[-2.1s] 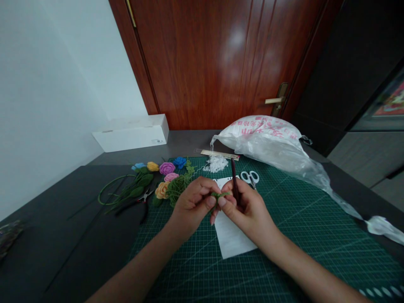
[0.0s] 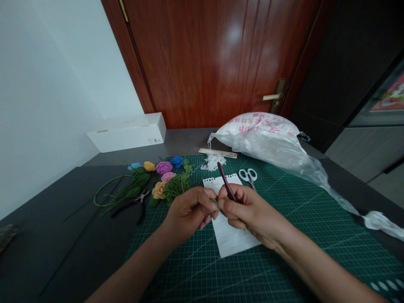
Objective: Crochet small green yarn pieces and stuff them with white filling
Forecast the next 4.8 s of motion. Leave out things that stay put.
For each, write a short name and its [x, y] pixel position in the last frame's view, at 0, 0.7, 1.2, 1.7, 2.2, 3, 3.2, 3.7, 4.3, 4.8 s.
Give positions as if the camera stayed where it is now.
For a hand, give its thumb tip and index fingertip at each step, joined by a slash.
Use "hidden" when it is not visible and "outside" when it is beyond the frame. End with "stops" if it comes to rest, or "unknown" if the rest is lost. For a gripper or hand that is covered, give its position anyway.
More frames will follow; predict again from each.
small green crocheted piece: [215, 203] [204, 190] [206, 190] [203, 187] [204, 188] [211, 194] [210, 194] [211, 198] stops
dark purple crochet hook: [227, 185] [237, 176] [265, 172] [232, 194] [220, 189] stops
black tweezers: [239, 212] [239, 212] [239, 212] [239, 212] [239, 196] [246, 188] [246, 188] [243, 191] [244, 221] [240, 192]
left hand: [216, 206]/[214, 215] [208, 194]/[203, 190] [209, 193]/[206, 190] [206, 187]/[202, 184] [206, 192]/[203, 188] [213, 197]/[210, 192] [213, 197]/[210, 193] [214, 201]/[210, 197] [217, 197]/[215, 199] [211, 201]/[211, 199]
right hand: [213, 205]/[224, 206] [241, 175]/[234, 188] [263, 165]/[254, 181] [236, 197]/[234, 191] [230, 188]/[240, 188] [228, 190]/[236, 193] [227, 191]/[234, 195] [224, 195]/[230, 199] [230, 218]/[223, 227] [223, 194]/[228, 200]

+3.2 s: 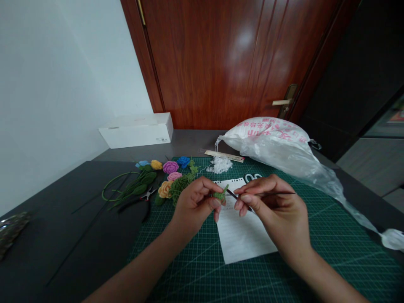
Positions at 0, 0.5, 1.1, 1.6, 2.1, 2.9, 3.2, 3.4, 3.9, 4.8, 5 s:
small green crocheted piece: [220, 196] [221, 201] [223, 204] [221, 201] [222, 206] [221, 198] [222, 198] [222, 199] [220, 202] [225, 203] [223, 200]
black tweezers: [265, 194] [261, 196] [262, 227] [256, 197] [252, 208] [269, 202] [270, 205] [268, 208] [249, 250] [267, 191] [273, 202]
left hand: [223, 200]/[220, 195] [223, 203]/[220, 200] [227, 200]/[225, 202] [220, 204]/[221, 202] [216, 206]/[223, 212] [225, 198]/[220, 196] [226, 199]/[221, 198] [227, 200]/[222, 198] [223, 206]/[220, 202] [223, 208]/[227, 203] [225, 202]/[222, 198]
right hand: [239, 194]/[247, 199] [237, 199]/[242, 203] [243, 223]/[236, 232] [234, 197]/[239, 204] [227, 205]/[235, 216] [245, 198]/[252, 202] [243, 201]/[247, 204] [241, 203]/[245, 207] [234, 232]/[227, 241] [243, 189]/[251, 194] [246, 201]/[250, 202]

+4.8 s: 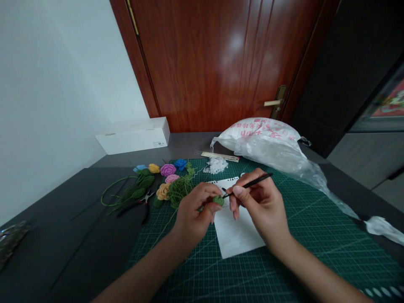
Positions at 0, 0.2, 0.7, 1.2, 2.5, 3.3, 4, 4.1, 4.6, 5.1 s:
small green crocheted piece: [218, 200] [216, 198] [207, 188] [203, 182] [205, 184] [208, 185] [209, 187] [210, 187] [210, 191] [213, 193]
black tweezers: [249, 184] [253, 194] [254, 172] [241, 169] [241, 166] [236, 177] [237, 181] stops
clump of white filling: [216, 165] [216, 165] [216, 165] [216, 165] [216, 165] [218, 185] stops
left hand: [217, 205]/[221, 200] [218, 199]/[215, 195] [211, 189]/[205, 186] [207, 183]/[206, 184] [209, 186]/[207, 186] [212, 187]/[209, 186] [213, 189]/[211, 187] [213, 189]/[208, 184] [215, 191]/[212, 188] [216, 194]/[212, 193]
right hand: [233, 186]/[240, 190] [235, 196]/[238, 196] [240, 170]/[245, 171] [234, 166]/[238, 169] [234, 161]/[234, 164] [231, 175]/[234, 180] [227, 180]/[230, 184] [226, 181]/[229, 184] [227, 180]/[232, 183] [229, 179]/[232, 181]

